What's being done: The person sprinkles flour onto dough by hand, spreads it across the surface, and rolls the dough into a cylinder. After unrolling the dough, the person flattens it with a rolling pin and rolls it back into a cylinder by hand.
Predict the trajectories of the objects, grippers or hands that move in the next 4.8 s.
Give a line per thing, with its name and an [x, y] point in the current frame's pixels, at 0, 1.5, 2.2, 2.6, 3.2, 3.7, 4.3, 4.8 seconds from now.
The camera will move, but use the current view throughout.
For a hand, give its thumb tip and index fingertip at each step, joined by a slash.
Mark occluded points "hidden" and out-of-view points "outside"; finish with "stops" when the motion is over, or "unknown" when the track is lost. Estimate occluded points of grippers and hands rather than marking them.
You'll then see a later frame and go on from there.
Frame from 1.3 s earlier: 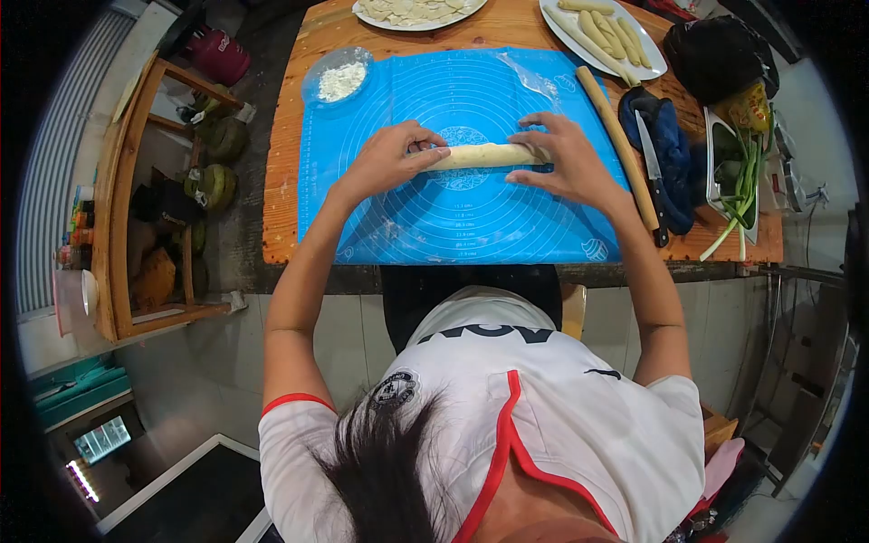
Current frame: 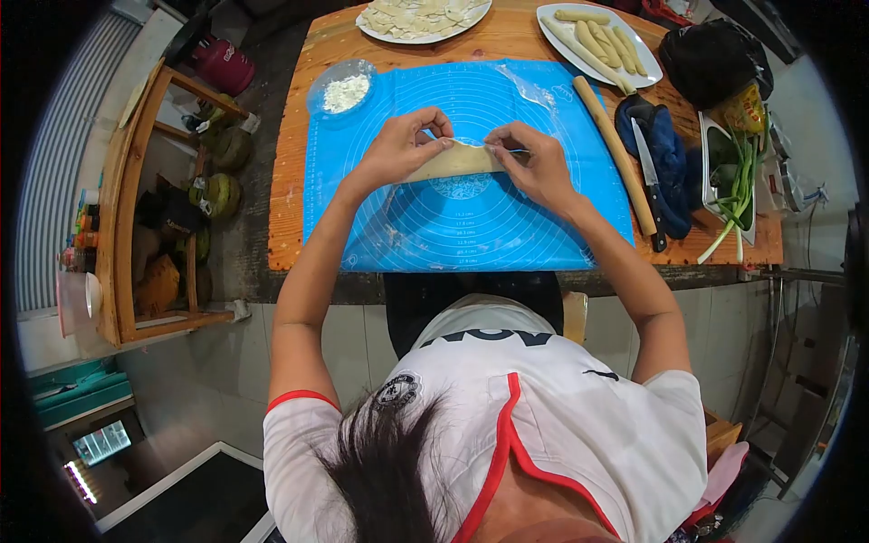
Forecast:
pale herb-flecked dough: [464, 162] [475, 197] [480, 221] [472, 226] [485, 226] [481, 226] [464, 226] [468, 227]
left hand: [451, 145]/[447, 137] [442, 209]/[456, 180] [455, 233]/[467, 199] [434, 244]/[434, 199] [431, 245]/[426, 206] [428, 246]/[425, 208] [433, 249]/[425, 213] [446, 245]/[437, 218]
right hand: [492, 149]/[489, 140] [507, 210]/[501, 180] [497, 250]/[488, 209] [507, 228]/[505, 193] [567, 200]/[589, 155] [454, 121]/[462, 82] [506, 230]/[499, 181] [508, 242]/[505, 210]

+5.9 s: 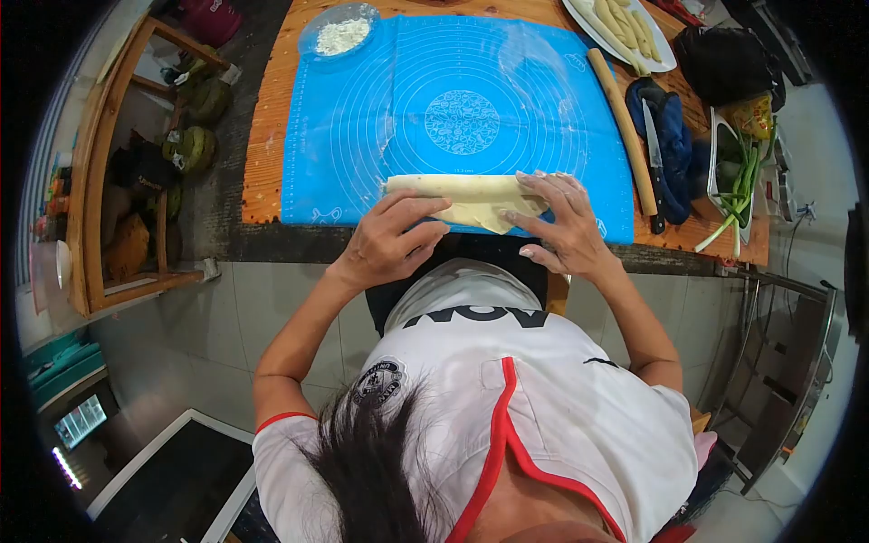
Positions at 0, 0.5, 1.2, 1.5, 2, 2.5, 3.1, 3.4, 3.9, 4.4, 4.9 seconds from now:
pale herb-flecked dough: [478, 197] [477, 182] [479, 161] [478, 160] [478, 149] [477, 146] [476, 139] [477, 135] [478, 132] [467, 134] [465, 133]
wooden rolling pin: [626, 128] [626, 128] [626, 128] [626, 128] [626, 128] [626, 128] [626, 128] [626, 128] [622, 115] [486, 83] [460, 45]
left hand: [434, 239]/[439, 231] [425, 136]/[430, 97] [423, 83]/[443, 45] [449, 190]/[475, 146] [440, 131]/[466, 94] [445, 107]/[472, 73] [449, 115]/[468, 67] [446, 78]/[458, 39] [417, 101]/[444, 67] [413, 168]/[431, 136] [410, 175]/[422, 142]
right hand: [515, 255]/[506, 212] [530, 147]/[526, 97] [533, 128]/[528, 74] [513, 191]/[494, 135] [509, 150]/[493, 100] [486, 125]/[474, 73] [483, 116]/[477, 69] [489, 79]/[491, 35] [615, 116]/[623, 90] [482, 97]/[448, 64] [438, 12]/outside

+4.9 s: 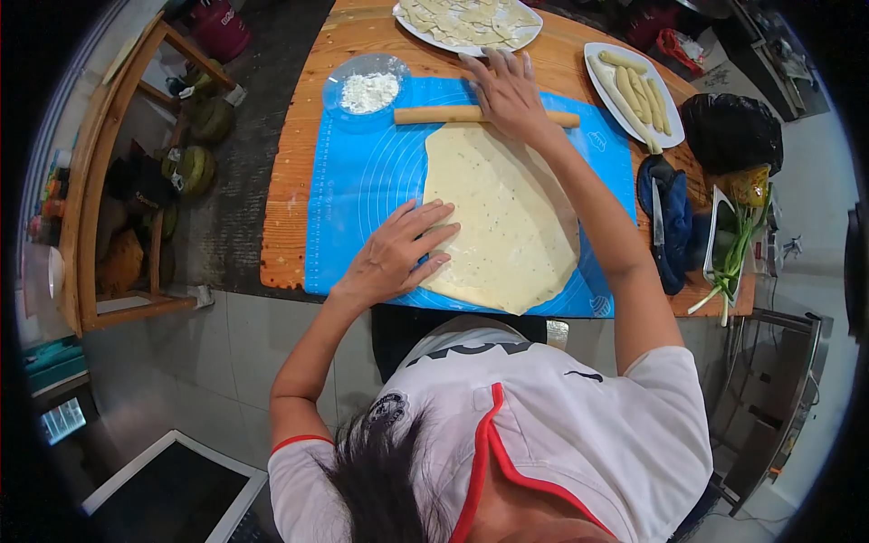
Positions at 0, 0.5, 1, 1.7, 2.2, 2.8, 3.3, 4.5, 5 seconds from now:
wooden rolling pin: [489, 115] [488, 97] [520, 155] [538, 116] [552, 153] [565, 148] [567, 127] [511, 90] [491, 107]
left hand: [441, 258]/[455, 227] [434, 213]/[450, 184] [499, 172]/[523, 134] [541, 86]/[562, 64] [546, 142]/[567, 110] [571, 102]/[592, 76] [456, 53]/[470, 19] [482, 55]/[484, 18] [486, 146]/[470, 95]
right hand: [473, 81]/[468, 53] [510, 103]/[509, 90] [548, 183]/[554, 168] [575, 118]/[581, 102] [578, 193]/[574, 164] [600, 156]/[610, 131] [587, 155]/[589, 134] [536, 103]/[529, 82] [509, 103]/[498, 74]

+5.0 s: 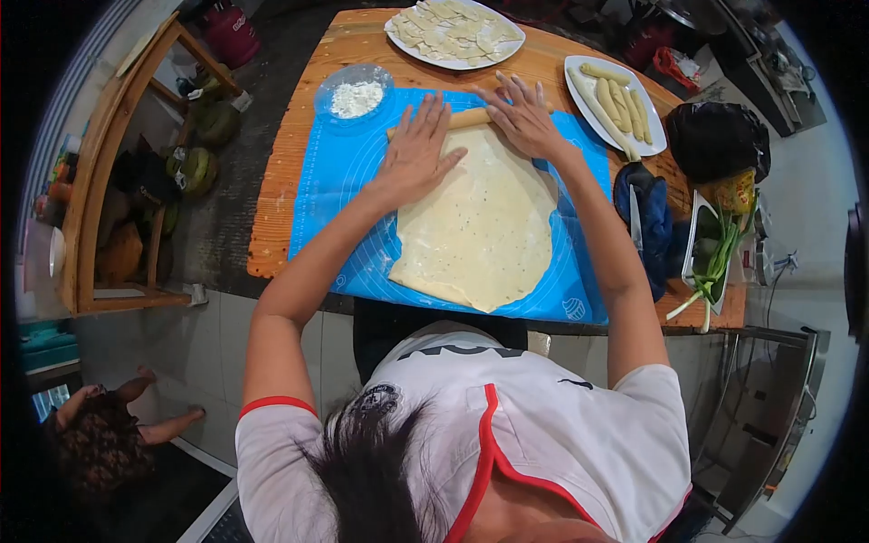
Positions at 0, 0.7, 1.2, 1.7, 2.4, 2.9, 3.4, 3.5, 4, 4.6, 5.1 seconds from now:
wooden rolling pin: [471, 117] [503, 95] [534, 148] [545, 134] [432, 147] [421, 115] [423, 105] [421, 103] [494, 120] [531, 120] [603, 183]
left hand: [460, 151]/[447, 104] [459, 94]/[464, 73] [518, 125]/[528, 95] [538, 89]/[548, 66] [441, 179]/[429, 127] [412, 115]/[400, 82] [396, 129]/[399, 102] [385, 121]/[388, 101] [452, 122]/[455, 83] [476, 166]/[495, 123] [458, 310]/[461, 303]
right hand: [486, 112]/[477, 85] [547, 117]/[536, 94] [570, 168]/[575, 144] [573, 163]/[571, 140] [466, 130]/[457, 99] [431, 68]/[432, 40] [460, 101]/[446, 83] [462, 98]/[447, 81] [526, 124]/[520, 99] [553, 144]/[558, 122] [614, 235]/[624, 214]

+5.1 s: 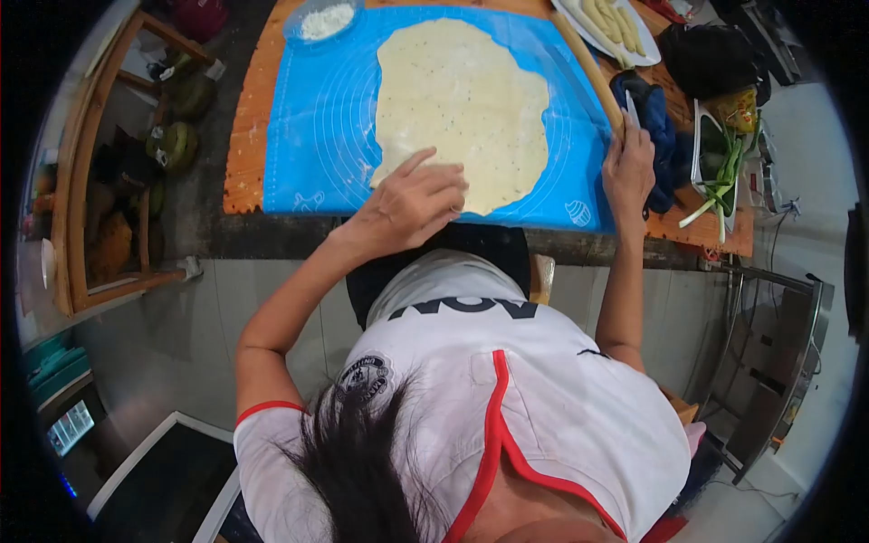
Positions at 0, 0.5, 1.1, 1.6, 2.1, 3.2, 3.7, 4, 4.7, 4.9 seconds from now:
pale herb-flecked dough: [459, 117] [461, 98] [465, 38] [440, 31] [453, 110] [453, 113] [454, 111] [452, 110] [454, 104] [459, 107]
wooden rolling pin: [596, 81] [614, 113] [614, 113] [614, 113] [614, 113] [605, 98] [484, 33] [481, 16] outside [511, 3]
left hand: [449, 215]/[451, 206] [453, 162]/[461, 155] outside unknown
right hand: [614, 136]/[623, 114] [491, 186]/[503, 130] [534, 71]/[522, 49] [581, 17]/outside [518, 61]/[512, 60] [593, 108]/[603, 84] [483, 51]/[460, 26] [475, 20]/outside [486, 5]/outside [495, 17]/outside

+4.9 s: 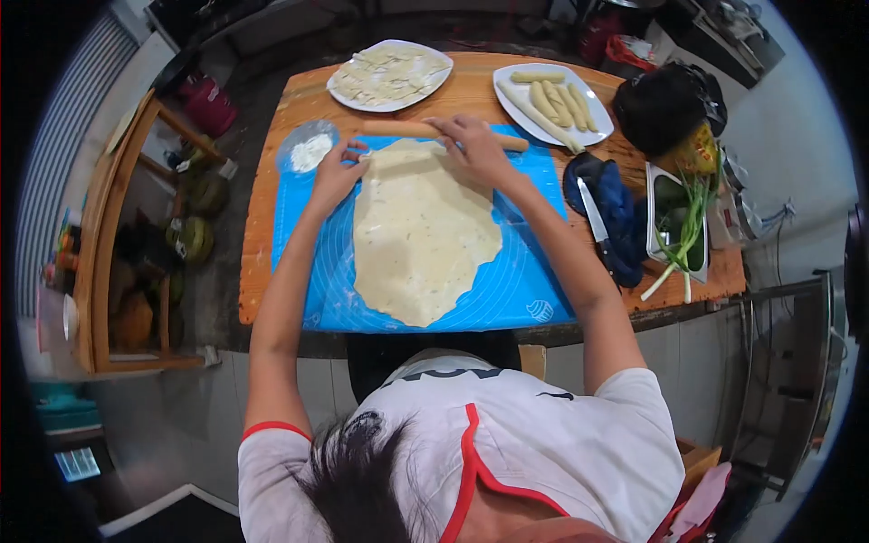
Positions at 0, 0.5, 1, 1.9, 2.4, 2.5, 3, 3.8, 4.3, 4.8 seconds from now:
pale herb-flecked dough: [424, 231] [418, 231] [416, 233] [405, 233] stops
wooden rolling pin: [445, 133] [425, 160] [406, 157] [385, 138] [384, 126] [384, 134] [422, 140] [372, 183] [372, 158] [380, 146]
left hand: [370, 160]/[366, 149] [356, 151]/[354, 145] [366, 153]/[360, 147] [342, 170]/[347, 148] [345, 144]/[347, 127] [358, 147]/[359, 126] [406, 134]/[401, 102] [332, 192]/[329, 170] [363, 163]/[343, 134] [364, 150]/[356, 132]
right hand: [444, 140]/[431, 118] [433, 165]/[413, 154] [410, 168]/[395, 155] [393, 117]/[410, 95] [446, 122]/[438, 107] [456, 131]/[446, 117] [456, 124]/[457, 102] [431, 169]/[417, 153] [402, 127]/[397, 99] [419, 134]/[415, 122]

